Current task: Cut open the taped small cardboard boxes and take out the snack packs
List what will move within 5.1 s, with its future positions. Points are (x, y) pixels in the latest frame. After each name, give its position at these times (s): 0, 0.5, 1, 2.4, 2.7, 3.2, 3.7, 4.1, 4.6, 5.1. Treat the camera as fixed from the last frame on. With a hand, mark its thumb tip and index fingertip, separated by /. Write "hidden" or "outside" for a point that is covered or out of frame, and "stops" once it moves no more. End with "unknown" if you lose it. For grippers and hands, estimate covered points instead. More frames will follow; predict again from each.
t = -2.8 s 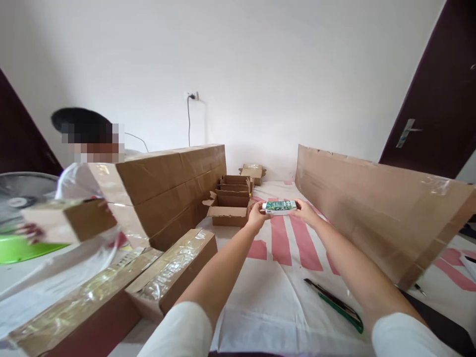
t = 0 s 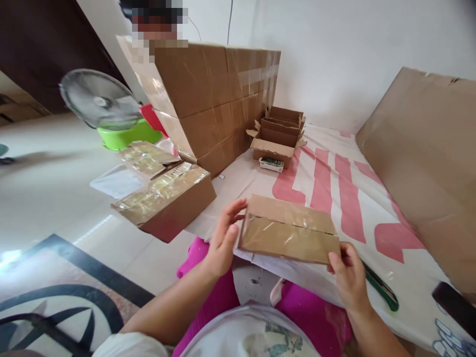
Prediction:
small taped cardboard box: (288, 231) (307, 233) (304, 234) (307, 236) (307, 236) (307, 250) (311, 248) (302, 233) (284, 233) (298, 269)
green and black utility knife: (379, 285) (370, 269) (368, 247) (398, 241) (372, 237) (384, 251) (379, 256) (375, 262) (368, 271) (368, 271)
left hand: (236, 224)/(241, 202) (271, 235)/(267, 224) (272, 238)/(274, 226) (271, 239)/(273, 228) (271, 240)/(272, 235) (272, 252)/(274, 255) (258, 264)/(261, 254) (261, 233)/(259, 214) unknown
right hand: (326, 249)/(329, 250) (358, 263)/(361, 257) (366, 249)/(369, 241) (382, 241)/(353, 236) (363, 237)/(332, 228) (388, 256)/(373, 238) (352, 258)/(351, 250) (369, 258)/(341, 246) (336, 262)/(334, 244) (339, 268)/(335, 256)

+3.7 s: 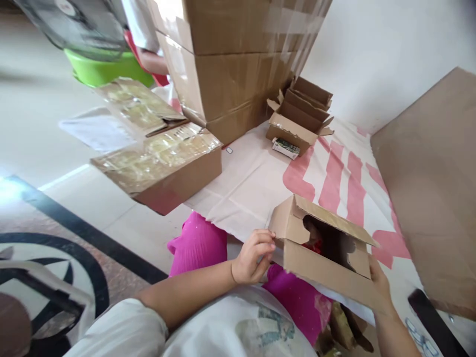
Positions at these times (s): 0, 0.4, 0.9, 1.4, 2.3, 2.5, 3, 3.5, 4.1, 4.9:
small taped cardboard box: (324, 248) (319, 233) (295, 228) (305, 266) (317, 234) (320, 237) (318, 228) (321, 234) (335, 253) (292, 174)
green and black utility knife: (394, 272) (393, 280) (390, 291) stops
left hand: (269, 257)/(277, 249) (273, 224)/(271, 203) unknown
right hand: (354, 261)/(352, 252) (383, 270)/(352, 251) (351, 269)/(349, 250) (344, 270)/(340, 257) (327, 276)/(329, 232) (332, 269)/(338, 246) (367, 265)/(366, 252) (344, 255)/(347, 235) (325, 257)/(328, 249) unknown

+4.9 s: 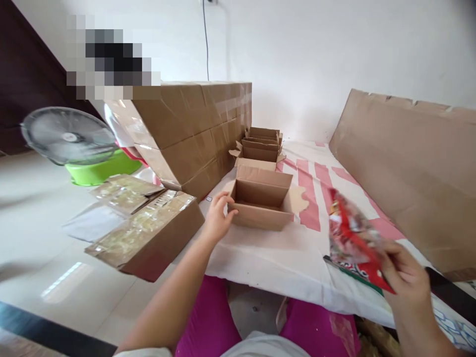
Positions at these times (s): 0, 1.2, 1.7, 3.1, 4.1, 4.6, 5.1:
small taped cardboard box: (260, 200) (251, 165) stops
red snack pack: hidden (318, 197) (289, 242) (245, 189) (237, 189) stops
small cardboard box with yellowish tape: (149, 235) (149, 235) (149, 235) hidden hidden (170, 337) (204, 306)
left hand: (233, 209)/(233, 204) (311, 198)/(308, 189) (278, 259)/(272, 246) unknown

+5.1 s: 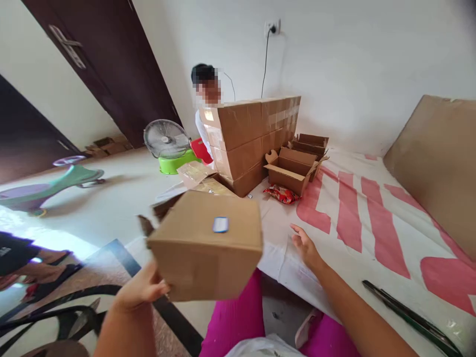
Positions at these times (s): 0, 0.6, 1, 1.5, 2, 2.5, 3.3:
small cardboard box with yellowish tape: (236, 286) (296, 252) stops
small cardboard box with yellowish tape: (216, 188) (216, 188) (218, 206) (265, 209) stops
small cardboard box with yellowish tape: (196, 174) (196, 174) (196, 174) (196, 174) (191, 182) (202, 183) (206, 213)
right hand: (294, 236)/(291, 225) (314, 272)/(331, 241) (320, 270)/(330, 234) (317, 265)/(328, 232) stops

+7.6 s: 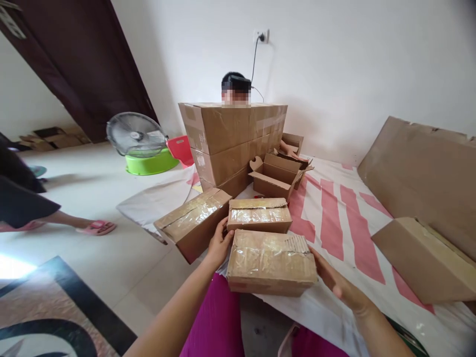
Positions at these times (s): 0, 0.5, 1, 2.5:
small cardboard box with yellowish tape: (259, 215) (264, 220) (269, 225) (270, 224)
left hand: (233, 229)/(228, 217) (236, 234)/(235, 221) (237, 237)/(237, 224) (242, 236)/(242, 226)
right hand: (337, 289)/(309, 245) (312, 230)/(291, 230) (279, 211)/(280, 203) (302, 231)/(297, 225)

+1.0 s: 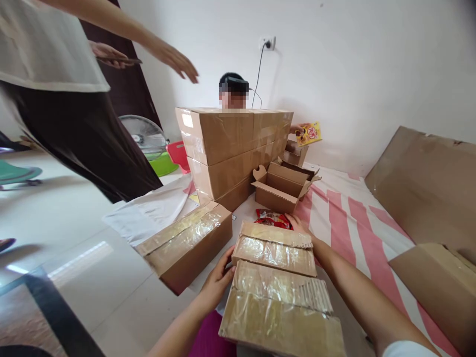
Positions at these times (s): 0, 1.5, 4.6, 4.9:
small cardboard box with yellowish tape: (281, 309) (281, 309) (292, 333) (365, 329)
small cardboard box with yellowish tape: (274, 249) (274, 246) (262, 248) (262, 248)
right hand: (283, 228)/(284, 218) (311, 255)/(304, 246) (339, 292)/(316, 287) (393, 347)/(382, 332)

